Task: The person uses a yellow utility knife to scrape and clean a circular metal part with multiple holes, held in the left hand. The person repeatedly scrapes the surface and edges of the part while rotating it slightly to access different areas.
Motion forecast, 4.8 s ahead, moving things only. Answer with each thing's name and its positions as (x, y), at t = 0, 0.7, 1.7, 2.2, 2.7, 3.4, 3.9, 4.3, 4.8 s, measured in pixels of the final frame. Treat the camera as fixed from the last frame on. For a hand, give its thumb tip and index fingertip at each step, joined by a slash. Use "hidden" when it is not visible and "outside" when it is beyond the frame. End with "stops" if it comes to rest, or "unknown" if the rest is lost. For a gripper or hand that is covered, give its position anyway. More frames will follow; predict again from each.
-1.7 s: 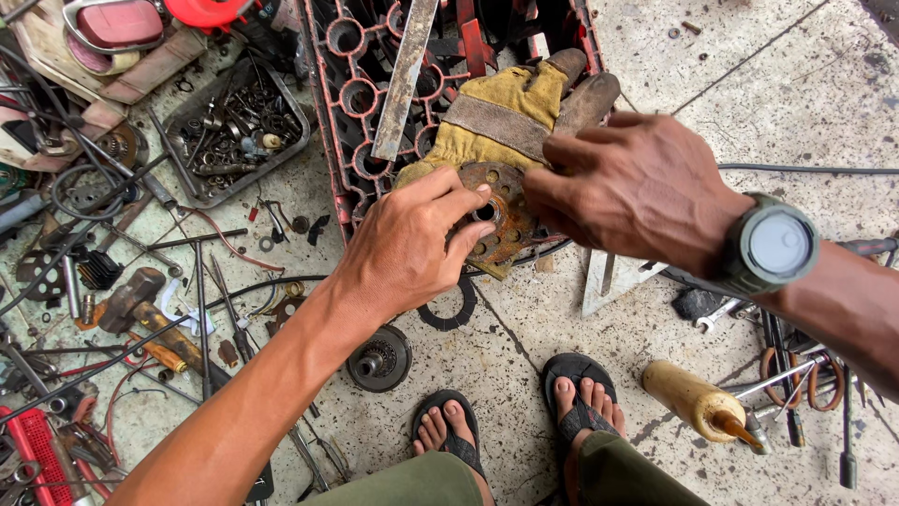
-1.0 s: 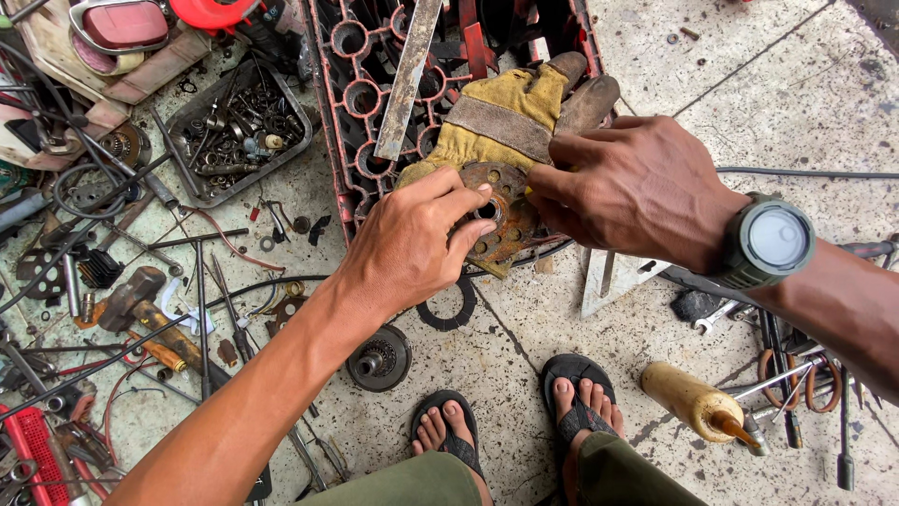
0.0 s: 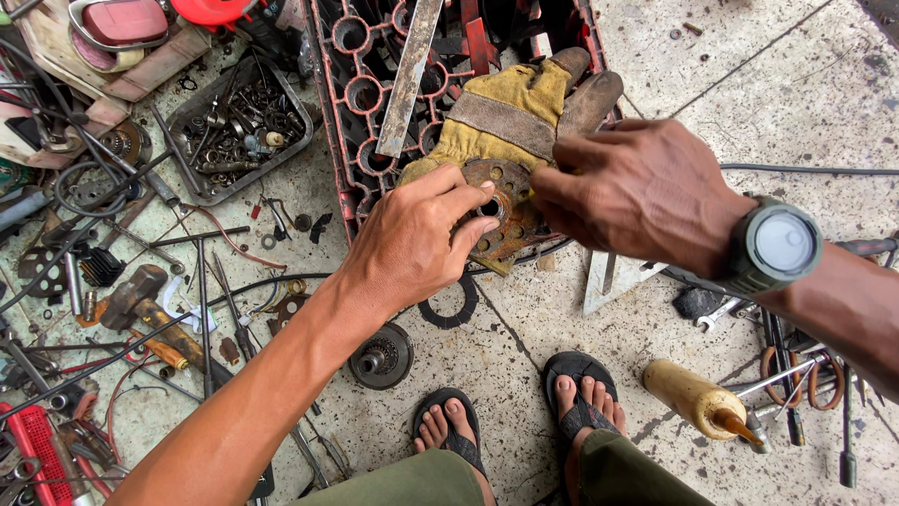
yellow utility knife: (532, 193) (534, 189) (536, 194) (538, 196) (540, 190) (544, 194) (546, 194) (544, 205) (546, 206)
right hand: (537, 205)/(570, 190) (535, 198)/(568, 185) (541, 204)/(573, 192) (544, 202)/(576, 194) (549, 194)/(576, 188) (558, 199)/(583, 191) (559, 202)/(582, 191) (551, 219)/(582, 204) (559, 218)/(589, 201)

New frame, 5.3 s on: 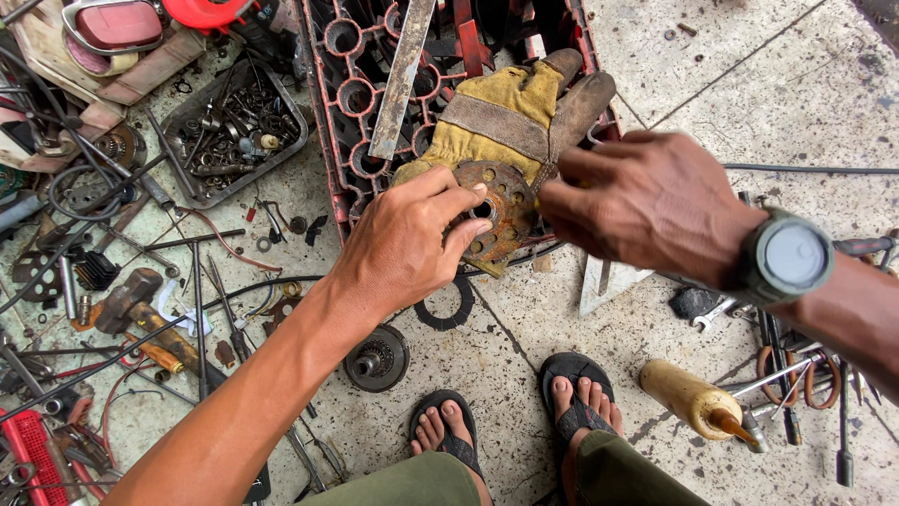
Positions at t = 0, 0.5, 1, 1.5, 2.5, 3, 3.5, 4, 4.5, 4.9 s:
right hand: (553, 216)/(581, 202) (552, 215)/(583, 202) (554, 199)/(587, 188) (560, 193)/(589, 182) (549, 199)/(590, 185) (554, 210)/(592, 197) (548, 225)/(579, 212) (546, 224)/(577, 202) stops

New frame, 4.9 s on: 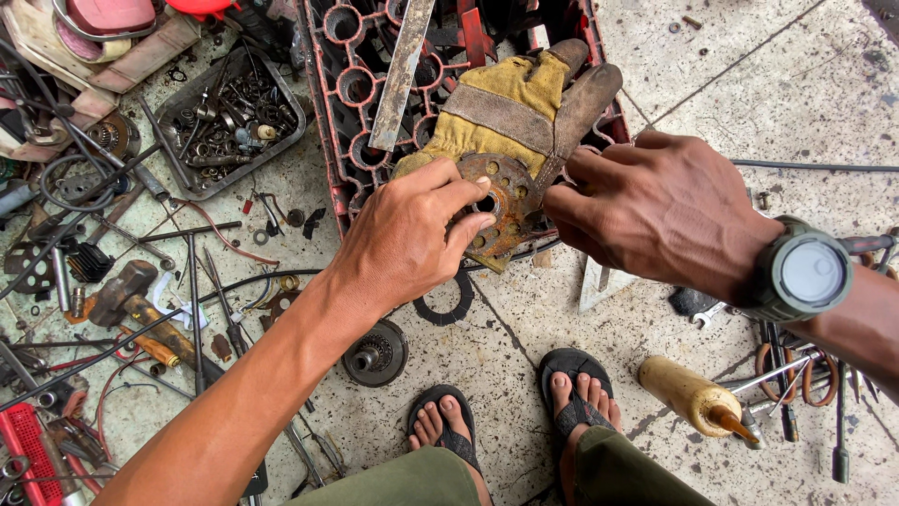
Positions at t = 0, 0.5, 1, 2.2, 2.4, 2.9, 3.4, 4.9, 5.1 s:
right hand: (550, 212)/(587, 203) (548, 225)/(579, 214) (557, 221)/(582, 207) (559, 227)/(591, 215) (557, 218)/(591, 210) (557, 222)/(595, 210) (556, 213)/(592, 202) (546, 215)/(563, 195) (541, 216)/(562, 193)

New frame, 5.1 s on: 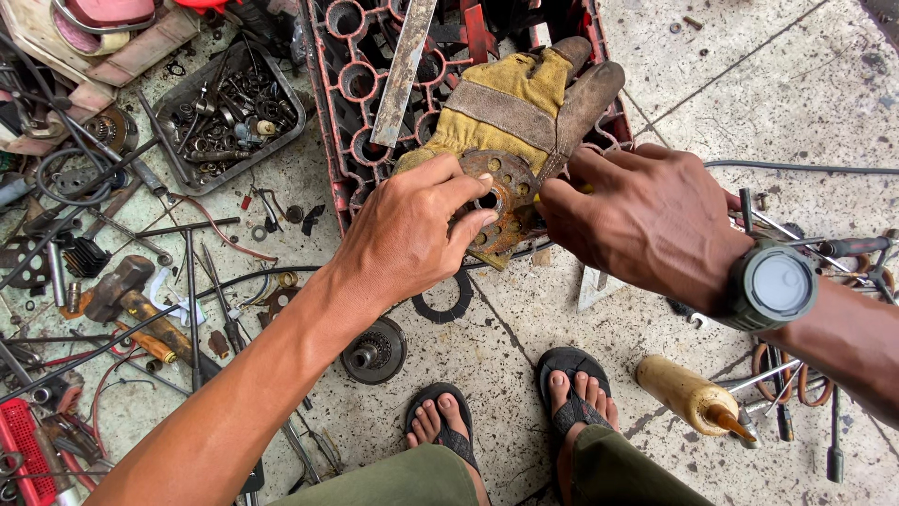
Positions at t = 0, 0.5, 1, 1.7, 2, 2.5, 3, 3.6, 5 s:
left hand: (491, 216)/(491, 185) (490, 218)/(491, 185) (489, 218)/(490, 185) (491, 217)/(491, 184) (491, 217)/(491, 184) (490, 218)/(491, 185) (491, 217)/(491, 184) (495, 220)/(486, 191) (497, 222)/(477, 201)

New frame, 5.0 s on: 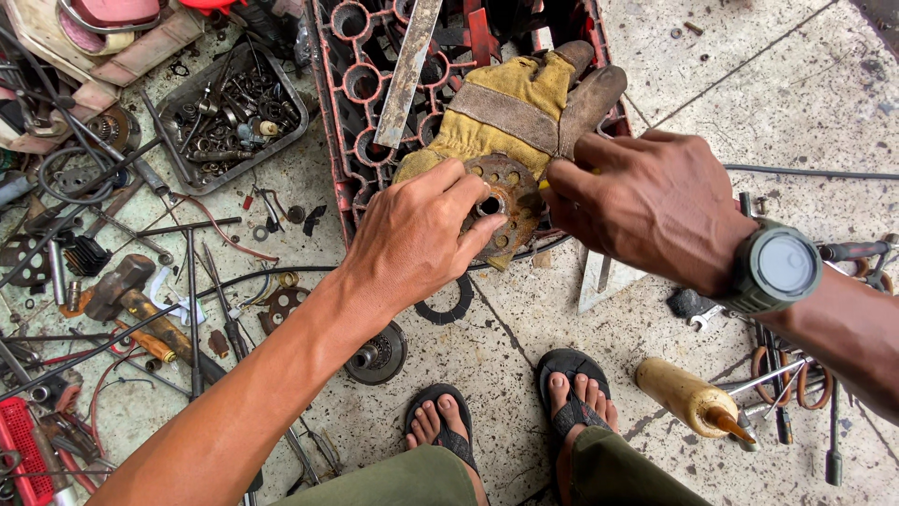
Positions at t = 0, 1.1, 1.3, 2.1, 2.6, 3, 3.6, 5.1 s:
yellow utility knife: (544, 186) (546, 188) (546, 189) (556, 184) (558, 183) (548, 198) (547, 191) (541, 204)
right hand: (548, 206)/(583, 186) (555, 198)/(584, 184) (551, 209)/(577, 182) (556, 197)/(584, 184) (557, 195)/(591, 187) (548, 206)/(586, 197) (551, 202)/(583, 193) (544, 211)/(579, 207)

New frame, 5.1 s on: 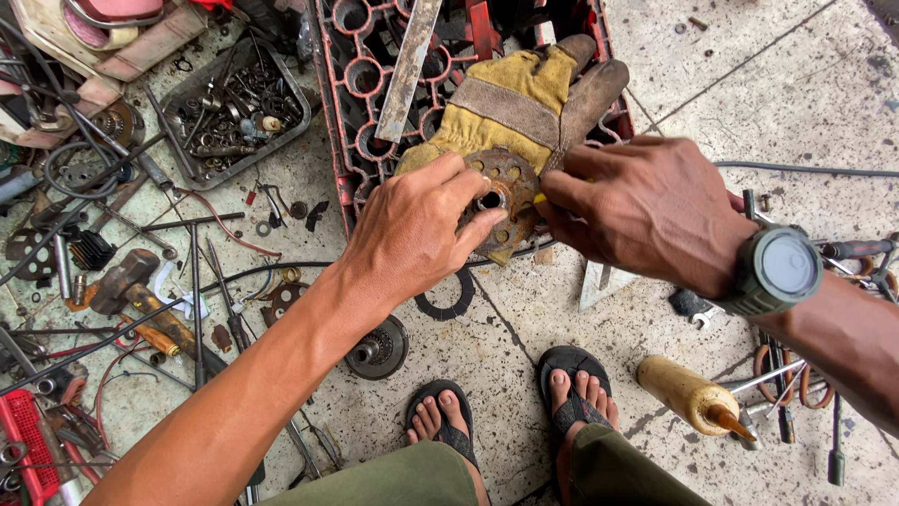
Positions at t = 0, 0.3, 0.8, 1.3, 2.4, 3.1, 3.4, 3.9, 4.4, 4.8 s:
right hand: (544, 205)/(579, 201) (541, 197)/(576, 193) (545, 199)/(576, 195) (538, 211)/(573, 201) (538, 205)/(574, 199) (534, 218)/(570, 213) (539, 208)/(574, 190) (540, 207)/(576, 196) (542, 201)/(566, 188) (533, 226)/(573, 212)

